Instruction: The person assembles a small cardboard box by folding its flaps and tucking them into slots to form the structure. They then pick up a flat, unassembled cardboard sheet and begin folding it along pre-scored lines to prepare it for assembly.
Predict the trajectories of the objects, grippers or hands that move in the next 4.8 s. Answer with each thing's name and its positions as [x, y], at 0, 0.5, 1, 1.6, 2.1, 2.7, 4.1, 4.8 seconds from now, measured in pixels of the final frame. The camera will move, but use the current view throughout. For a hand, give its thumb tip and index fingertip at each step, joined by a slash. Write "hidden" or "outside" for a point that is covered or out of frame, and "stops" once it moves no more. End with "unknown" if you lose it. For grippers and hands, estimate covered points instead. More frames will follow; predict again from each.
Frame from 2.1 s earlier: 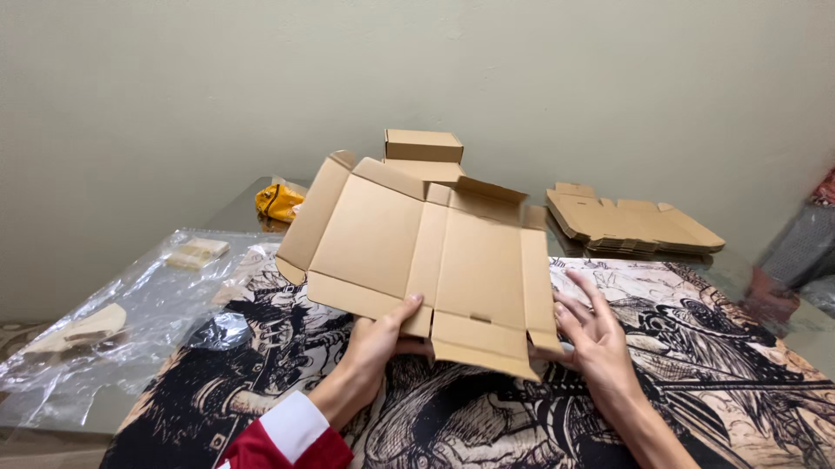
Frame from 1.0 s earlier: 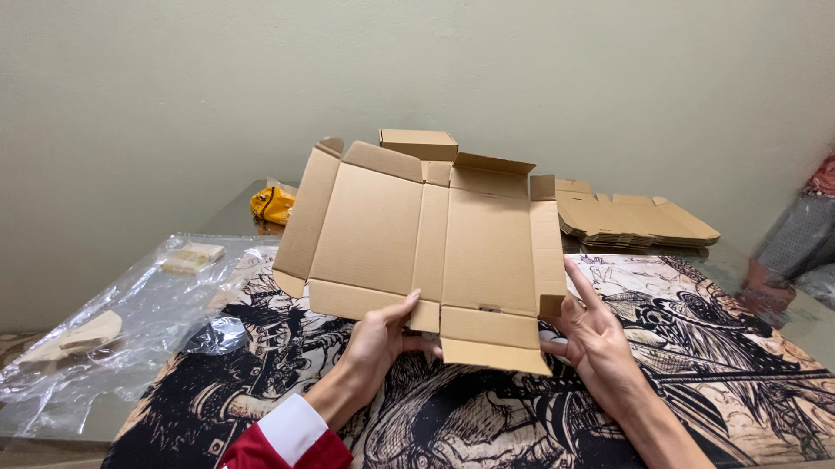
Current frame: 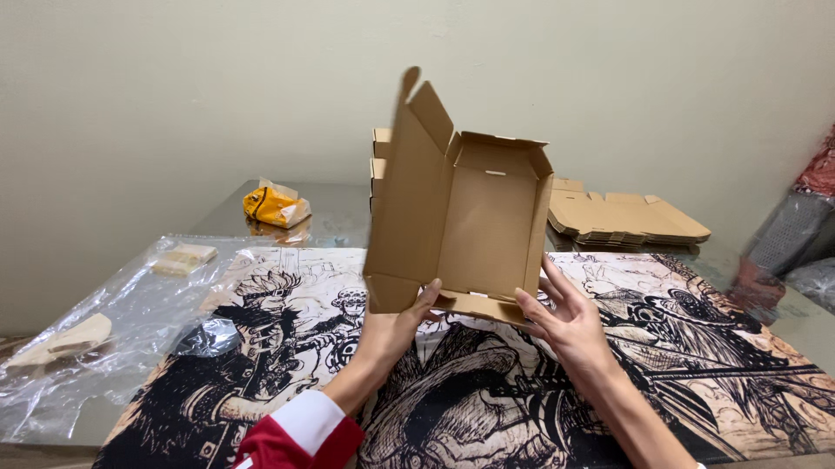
brown cardboard mailer box: [463, 221] [451, 209] [501, 204] [447, 208] [465, 214] [491, 206] [482, 237] [504, 231]
left hand: [438, 281]/[432, 275] [417, 237]/[432, 249] [459, 257]/[454, 231] [465, 264]/[453, 273] [448, 266]/[434, 286] [456, 256]/[445, 239] [404, 246]/[399, 259] [473, 254]/[433, 247]
right hand: [521, 297]/[546, 253] [529, 249]/[525, 236] [503, 272]/[519, 246] [464, 283]/[472, 248] [457, 303]/[470, 285] [476, 276]/[478, 274] [531, 281]/[512, 261] [525, 268]/[529, 252]

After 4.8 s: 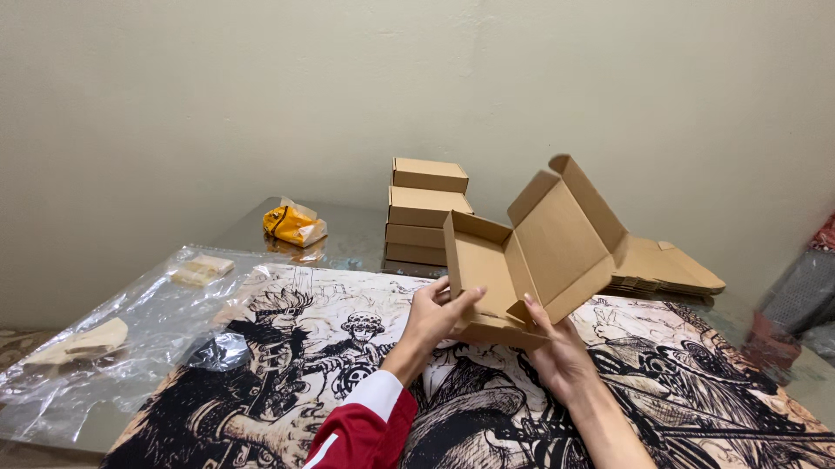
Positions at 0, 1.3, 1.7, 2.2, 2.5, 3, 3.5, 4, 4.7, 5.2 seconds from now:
brown cardboard mailer box: [515, 267] [559, 286] [568, 286] [571, 284] [560, 271] [495, 260] [504, 262] [508, 277] [487, 302] [487, 308]
left hand: [484, 288]/[444, 277] [503, 354]/[499, 323] [510, 355]/[508, 332] [511, 346]/[509, 332] [509, 338]/[508, 324] [511, 308]/[495, 298] [441, 270]/[425, 251] [443, 272]/[426, 264] [449, 275]/[429, 242] [451, 287]/[429, 249]
right hand: [534, 307]/[540, 290] [513, 313]/[503, 305] [512, 313]/[500, 310] [506, 318]/[494, 312] [516, 311]/[509, 313] [537, 297]/[527, 293] [547, 301]/[541, 300] [575, 296]/[565, 335] [533, 291]/[552, 266] [527, 298]/[566, 260]

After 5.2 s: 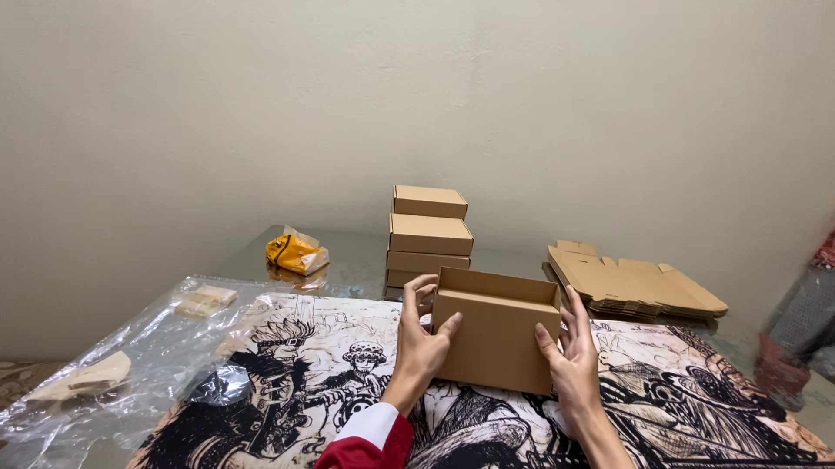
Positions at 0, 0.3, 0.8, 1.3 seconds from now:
brown cardboard mailer box: [496, 336] [496, 346] [482, 321] [472, 157]
left hand: [459, 316]/[437, 278] [459, 327]/[449, 299] [424, 315]/[410, 283] [403, 198]/[399, 151]
right hand: [536, 326]/[573, 287] [541, 339]/[561, 312] [543, 310]/[550, 288] [511, 196]/[548, 162]

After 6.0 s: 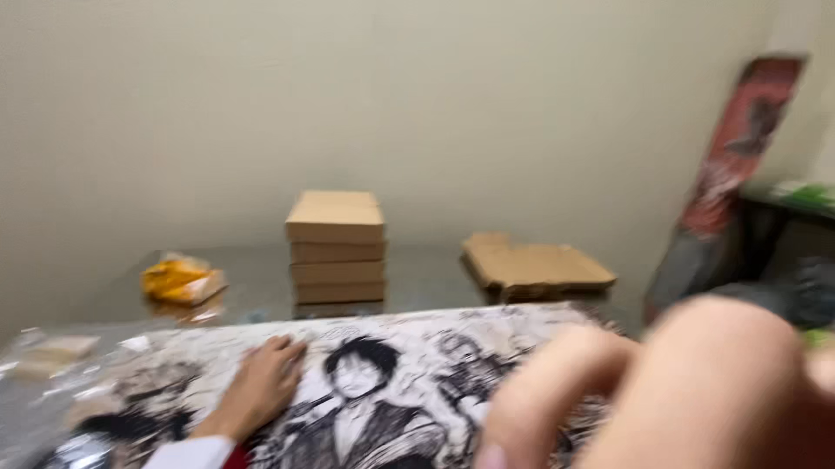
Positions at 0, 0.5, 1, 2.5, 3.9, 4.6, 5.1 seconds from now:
flat die-cut cardboard sheet: [538, 263] [538, 263] [538, 263] [546, 244] [482, 302] [393, 419] [402, 419]
left hand: [308, 359]/[314, 340] [327, 355]/[328, 339] [470, 284]/[471, 274] [453, 351]/[450, 325] [403, 249]/[403, 249] [374, 350]/[359, 336] [367, 347]/[361, 329]

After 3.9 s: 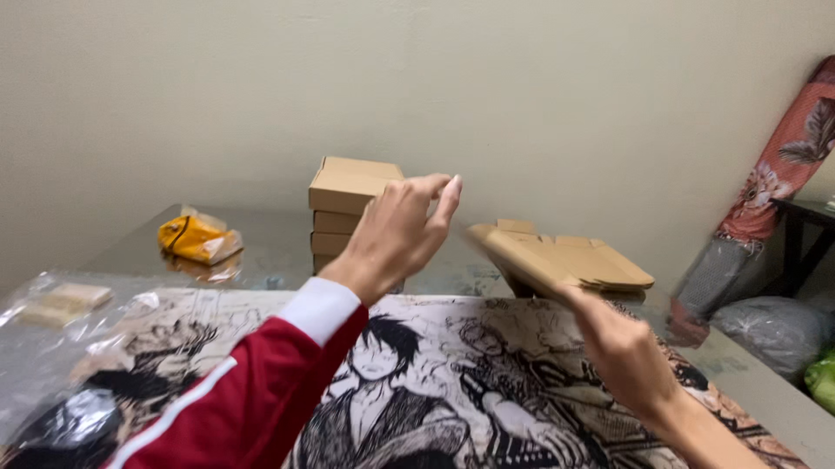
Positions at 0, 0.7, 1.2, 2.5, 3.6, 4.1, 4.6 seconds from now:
flat die-cut cardboard sheet: [535, 264] [418, 380] [425, 380] [420, 382] [413, 382] stops
left hand: [460, 189]/[454, 192] [399, 303]/[382, 286] [393, 299]/[385, 279] [391, 292]/[376, 278] [386, 295]/[367, 286] [385, 292]/[365, 279] [378, 288]/[365, 278]
right hand: [576, 314]/[560, 287] [470, 424]/[452, 384] [435, 295]/[451, 283] [444, 293]/[450, 279] [443, 292]/[456, 277] [443, 298]/[452, 291] [433, 297]/[449, 294]

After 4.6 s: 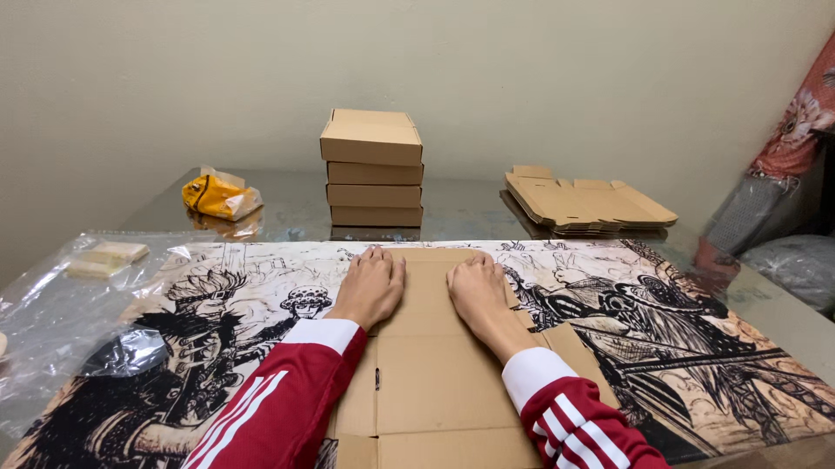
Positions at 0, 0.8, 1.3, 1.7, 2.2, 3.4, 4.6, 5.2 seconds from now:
left hand: [402, 262]/[389, 255] [394, 231]/[389, 241] [405, 244]/[392, 247] [408, 258]/[396, 253] [411, 251]/[391, 249] [422, 256]/[401, 253] [403, 271]/[397, 255] [410, 273]/[399, 258]
right hand: [454, 271]/[470, 268] [390, 277]/[397, 282] [395, 276]/[397, 273] [397, 282]/[392, 263] [395, 287]/[393, 262] [396, 305]/[401, 267] [415, 304]/[429, 265] [423, 306]/[432, 266]

